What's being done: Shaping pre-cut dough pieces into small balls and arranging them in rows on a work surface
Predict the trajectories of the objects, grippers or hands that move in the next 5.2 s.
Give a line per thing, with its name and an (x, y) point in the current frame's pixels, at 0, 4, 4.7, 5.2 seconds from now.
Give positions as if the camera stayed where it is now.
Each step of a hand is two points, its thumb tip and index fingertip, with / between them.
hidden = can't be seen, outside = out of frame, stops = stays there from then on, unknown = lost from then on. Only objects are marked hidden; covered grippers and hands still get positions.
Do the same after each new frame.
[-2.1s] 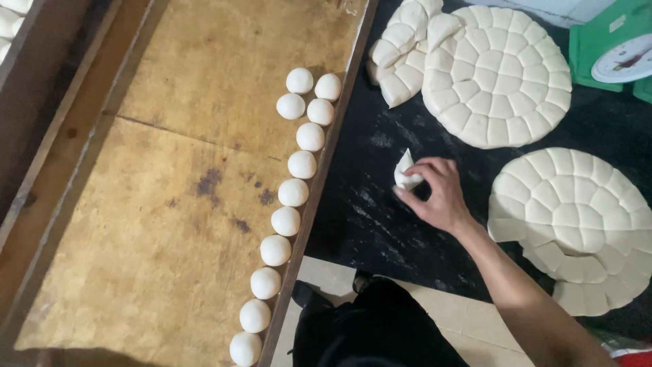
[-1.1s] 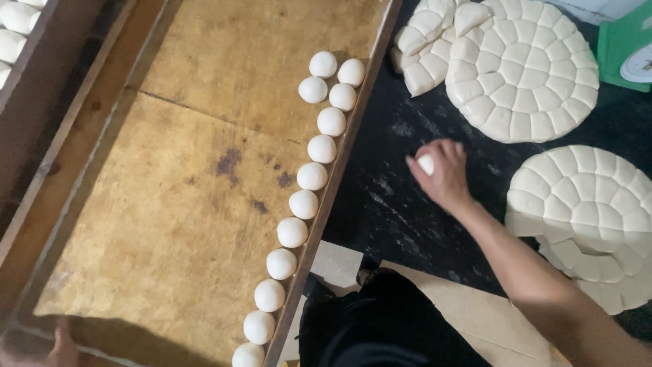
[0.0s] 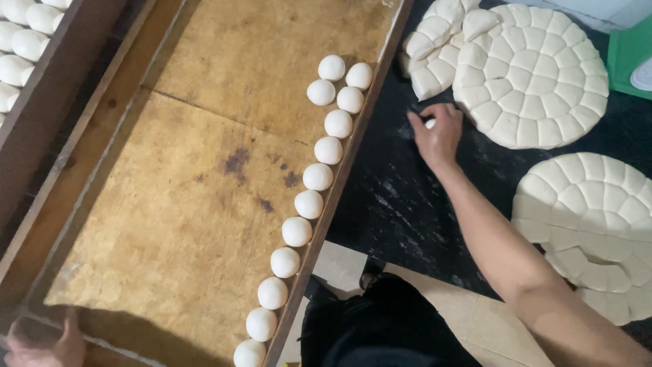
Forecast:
small white dough piece: (430, 123) (309, 112) stops
small white dough piece: (480, 22) (430, 172) (423, 131) (417, 132)
left hand: (73, 310)/(21, 324) (39, 306)/(24, 316) (46, 309)/(29, 325) (60, 311)/(16, 330)
right hand: (412, 118)/(423, 119) (415, 166)/(425, 161) (401, 128)/(414, 128) (397, 129)/(409, 130)

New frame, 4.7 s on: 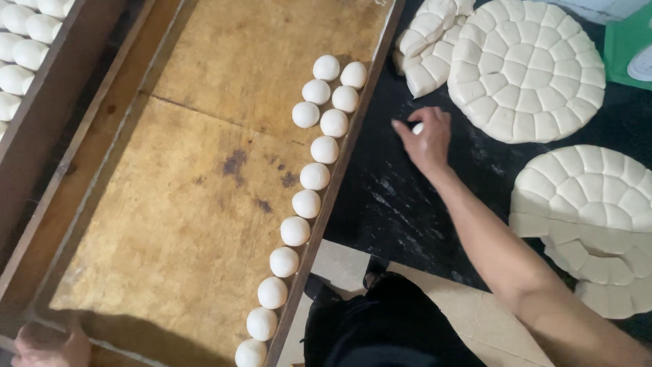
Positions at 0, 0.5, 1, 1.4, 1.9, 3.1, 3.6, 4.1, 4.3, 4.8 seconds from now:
small white dough piece: (419, 128) (413, 130) (424, 137) (374, 132) (298, 135) stops
small white dough piece: hidden hidden hidden hidden hidden hidden hidden (475, 79) (472, 79) (481, 193)
small white dough piece: hidden hidden hidden hidden hidden hidden (502, 103) (450, 173) stops
clump of pre-cut dough: (428, 46) (428, 46) (428, 46) (428, 46) (428, 46) (423, 51) (453, 47) (436, 51) stops
left hand: (56, 311)/(40, 328) (70, 314)/(28, 333) (77, 315)/(33, 327) (77, 315)/(35, 324) (69, 319)/(19, 328) (446, 13)/outside (470, 80)/(492, 51) (412, 131)/(413, 118) (437, 98)/(425, 95) (441, 79)/(426, 83)
right hand: (396, 127)/(409, 126) (392, 128)/(404, 128) (409, 133)/(421, 127) (366, 151)/(371, 122) (322, 117)/(322, 98) (464, 5)/outside (517, 87)/(507, 83) (465, 176)/(462, 164) (467, 99)/(472, 80) (486, 185)/(481, 170)

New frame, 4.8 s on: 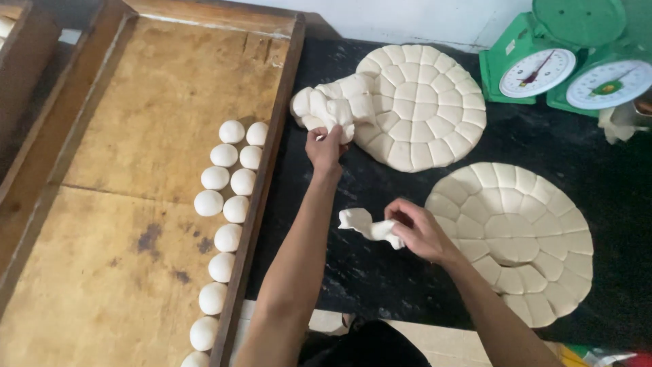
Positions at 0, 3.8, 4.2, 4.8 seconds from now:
small white dough piece: (387, 232) (359, 196) (383, 191) (210, 244)
small white dough piece: (334, 129) (275, 261) stops
right hand: (389, 224)/(384, 210) (344, 186)/(355, 188) (373, 175)/(381, 180) (220, 250)/(212, 222)

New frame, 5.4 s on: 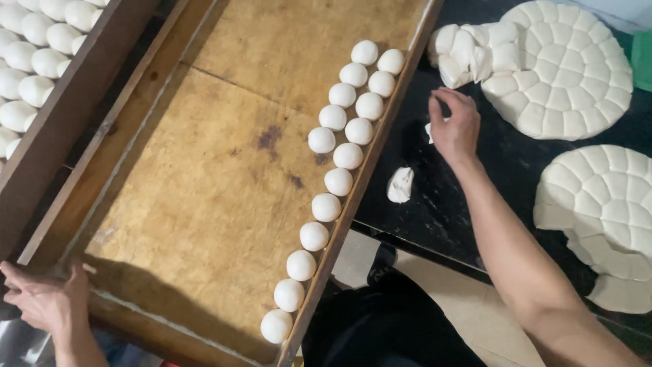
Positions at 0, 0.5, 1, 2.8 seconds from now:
small white dough piece: (430, 133) (470, 177) (470, 182) (460, 174)
left hand: (73, 262)/outside (71, 249)/(42, 254) (72, 250)/(45, 274) (76, 248)/(42, 260)
right hand: (425, 103)/(426, 94) (452, 172)/(464, 163) (453, 175)/(465, 171) (446, 162)/(452, 163)

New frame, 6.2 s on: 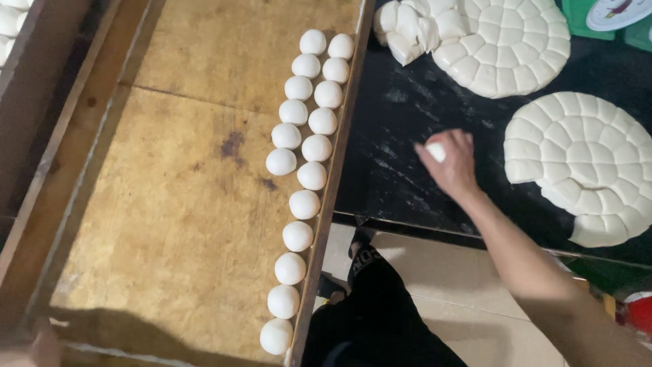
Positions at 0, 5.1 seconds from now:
small white dough piece: (436, 152) (279, 190)
right hand: (418, 152)/(431, 144) (413, 131)/(425, 130)

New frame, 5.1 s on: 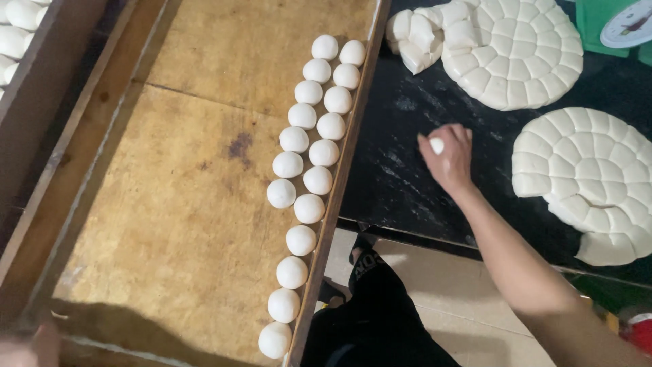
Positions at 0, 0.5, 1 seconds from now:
small white dough piece: (437, 146) (442, 127) (448, 118)
right hand: (417, 139)/(429, 138) (423, 121)/(435, 122) (432, 110)/(441, 115)

